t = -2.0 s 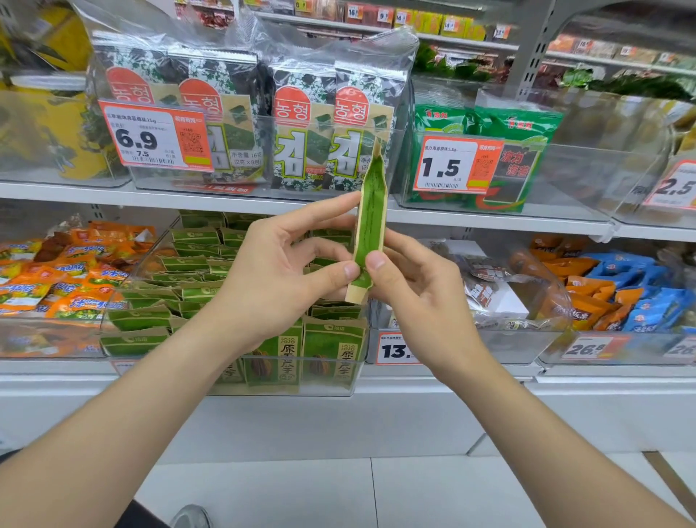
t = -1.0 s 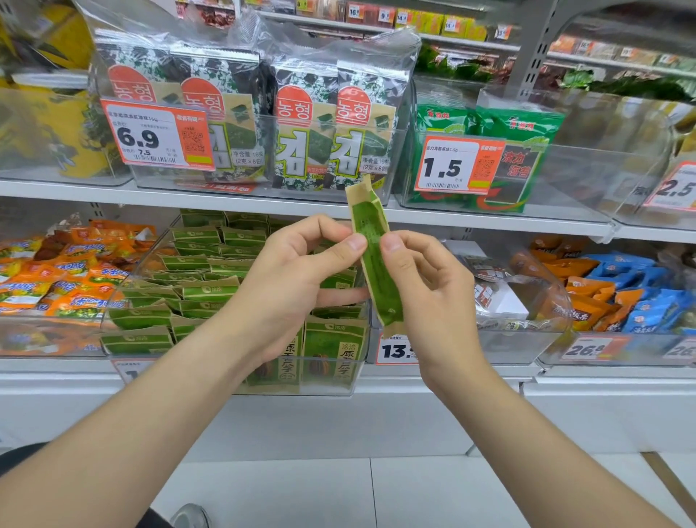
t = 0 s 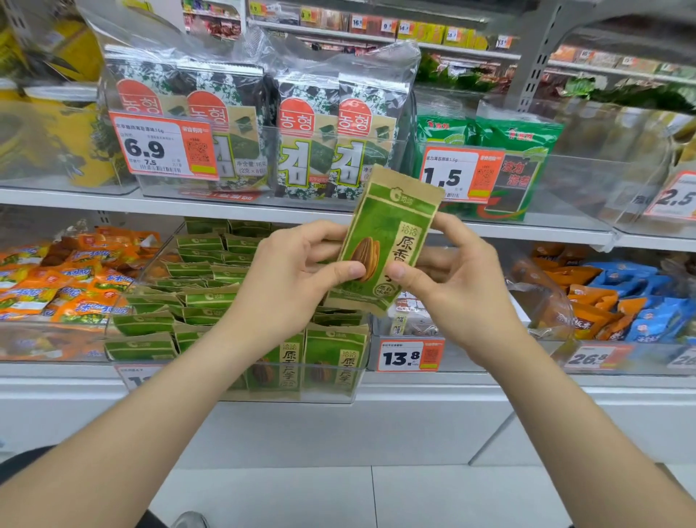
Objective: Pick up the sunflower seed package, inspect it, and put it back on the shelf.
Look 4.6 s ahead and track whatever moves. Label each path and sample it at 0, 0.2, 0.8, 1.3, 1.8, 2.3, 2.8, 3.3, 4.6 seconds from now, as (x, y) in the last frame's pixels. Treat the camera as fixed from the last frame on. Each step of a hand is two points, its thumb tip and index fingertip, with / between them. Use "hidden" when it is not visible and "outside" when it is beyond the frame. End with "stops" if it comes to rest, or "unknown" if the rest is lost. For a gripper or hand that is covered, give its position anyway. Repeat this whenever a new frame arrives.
green sunflower seed packet: (383, 242) (377, 236) (336, 293) (334, 311) hidden hidden hidden hidden hidden
green sunflower seed packet: hidden hidden hidden hidden hidden hidden (334, 278) (386, 251) (362, 254)
left hand: (358, 270)/(360, 235) (348, 263)/(356, 243) (336, 314)/(315, 305) (330, 302)/(318, 291) (335, 315)/(325, 325) (345, 308)/(324, 272) (352, 318)/(328, 313) (304, 244)/(317, 241) (359, 220)/(362, 232)
right hand: (390, 267)/(406, 218) (385, 270)/(399, 232) (352, 298)/(332, 283) (344, 300)/(330, 273) (350, 281)/(329, 274) (349, 267)/(345, 264) (355, 268)/(349, 264) (417, 222)/(419, 234) (381, 221)/(372, 236)

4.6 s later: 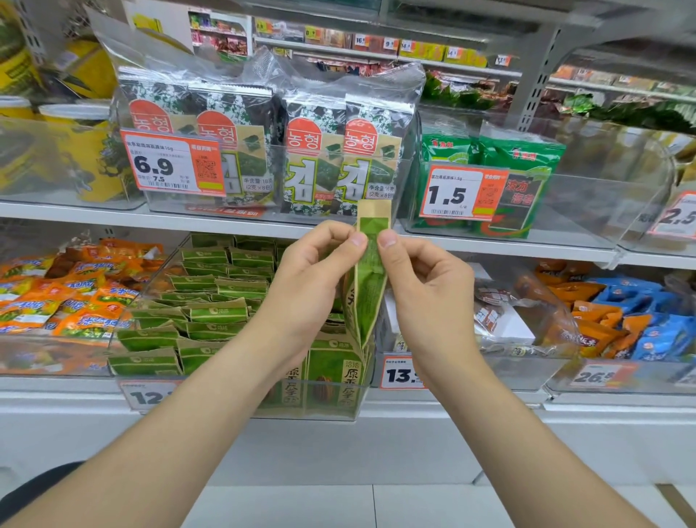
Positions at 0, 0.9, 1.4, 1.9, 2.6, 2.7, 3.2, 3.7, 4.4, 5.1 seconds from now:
green sunflower seed packet: (368, 272) (371, 232) (373, 220) (382, 221) (374, 221) (374, 222) (380, 282) (376, 288) (392, 263) (349, 276)
left hand: (365, 238)/(369, 251) (373, 278)/(357, 237) (362, 253)/(348, 223) (362, 273)/(361, 211) (359, 275)/(360, 206) (359, 270)/(361, 211) (373, 254)/(374, 251) (368, 257)/(365, 258) (356, 288)/(384, 240) (338, 313)/(315, 292)
right hand: (387, 240)/(378, 254) (399, 245)/(379, 269) (422, 232)/(389, 239) (405, 256)/(408, 238) (390, 265)/(382, 232) (387, 264)/(383, 227) (389, 248)/(376, 260) (387, 251)/(377, 259) (402, 260)/(419, 230) (392, 271)/(371, 255)

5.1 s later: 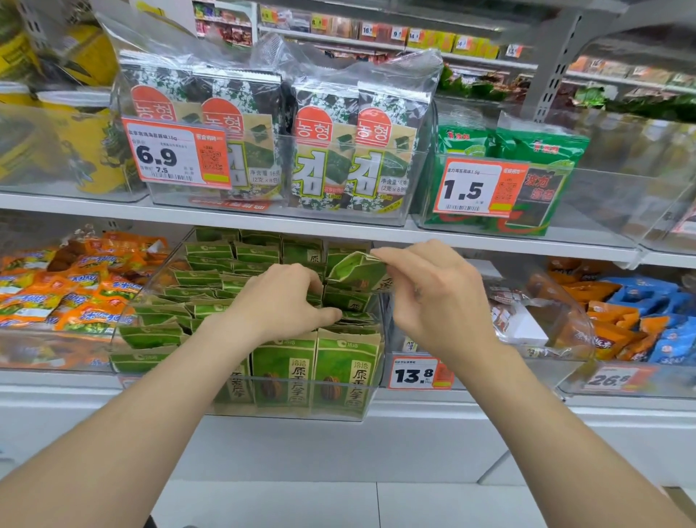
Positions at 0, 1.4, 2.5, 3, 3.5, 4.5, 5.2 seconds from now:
green sunflower seed packet: (359, 273) (342, 296) (341, 296) hidden hidden hidden hidden
green sunflower seed packet: hidden hidden hidden hidden (344, 277) (383, 277) (351, 229)
left hand: (346, 312)/(323, 289) (340, 326)/(336, 304) (332, 296)/(326, 277) (331, 302)/(333, 311) (333, 277)/(332, 277) (386, 235)/(393, 248) (336, 204)/(357, 219)
right hand: (404, 269)/(383, 252) (357, 288)/(352, 278) (360, 284)/(344, 284) (362, 277)/(355, 266) (360, 265)/(354, 261) (411, 232)/(389, 242) (361, 285)/(370, 241)

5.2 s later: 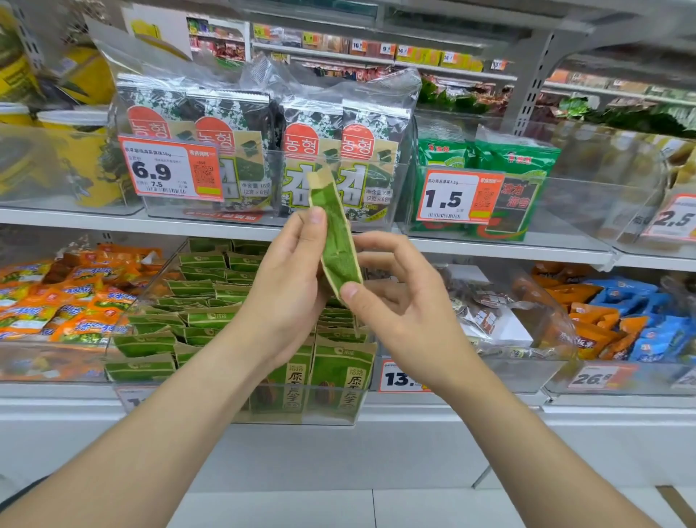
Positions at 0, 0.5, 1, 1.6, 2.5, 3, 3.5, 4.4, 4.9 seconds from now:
green sunflower seed packet: (336, 237) (370, 217) (362, 218) (386, 218) (379, 219) (364, 281) (376, 289) (388, 294) (345, 283)
left hand: (321, 214)/(343, 228) (357, 278)/(343, 252) (351, 255)/(339, 234) (372, 275)/(378, 223) (367, 273)/(371, 217) (364, 248)/(358, 259) (371, 268)/(365, 265) (326, 301)/(368, 267) (289, 285)/(316, 275)
right hand: (347, 290)/(354, 248) (394, 253)/(379, 261) (400, 247)/(385, 259) (393, 253)/(406, 220) (395, 266)/(397, 222) (370, 285)/(374, 264) (386, 254)/(373, 266) (374, 303)/(398, 289) (375, 289)/(357, 271)

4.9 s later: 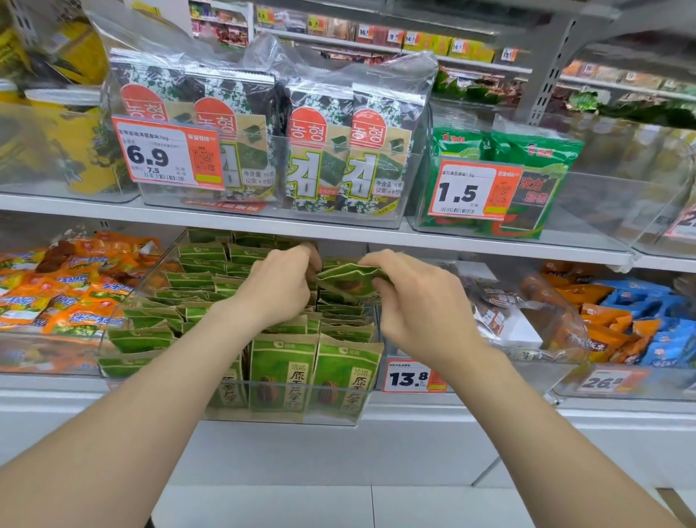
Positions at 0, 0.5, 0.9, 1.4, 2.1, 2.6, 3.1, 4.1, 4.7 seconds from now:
green sunflower seed packet: (351, 280) (335, 283) (332, 298) hidden hidden hidden hidden hidden hidden
green sunflower seed packet: hidden hidden hidden hidden hidden hidden (337, 264) (384, 267) (387, 283)
left hand: (292, 280)/(319, 270) (312, 290)/(309, 275) (280, 280)/(298, 278) (285, 287)/(305, 285) (295, 279)/(302, 288) (298, 291)/(308, 289) (304, 287)/(312, 288) (410, 247)/(386, 220) (391, 247)/(388, 255)
right hand: (383, 287)/(364, 267) (372, 290)/(347, 284) (341, 297)/(324, 277) (344, 301)/(339, 283) (346, 293)/(338, 288) (334, 287)/(342, 298) (351, 280)/(344, 277) (425, 220)/(381, 227) (414, 228)/(386, 238)

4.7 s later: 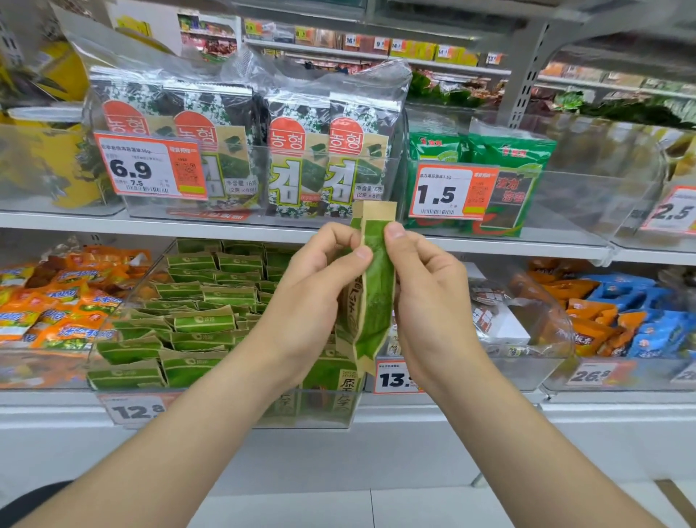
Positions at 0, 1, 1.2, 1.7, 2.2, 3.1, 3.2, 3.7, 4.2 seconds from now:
green sunflower seed packet: (368, 285) (359, 217) (344, 226) (356, 221) (345, 229) (371, 221) (374, 222) (377, 229) (364, 290)
left hand: (369, 250)/(366, 257) (344, 277)/(336, 231) (354, 263)/(331, 233) (344, 237)/(331, 222) (335, 248)/(344, 227) (360, 269)/(362, 221) (358, 269)/(362, 230) (357, 277)/(360, 218) (359, 250)/(362, 259)
right hand: (392, 230)/(366, 241) (391, 246)/(379, 266) (370, 260)/(361, 274) (386, 257)/(365, 268) (380, 274)/(372, 258) (384, 273)/(388, 239) (382, 273)/(386, 254) (386, 268)/(388, 257) (365, 270)/(382, 281)

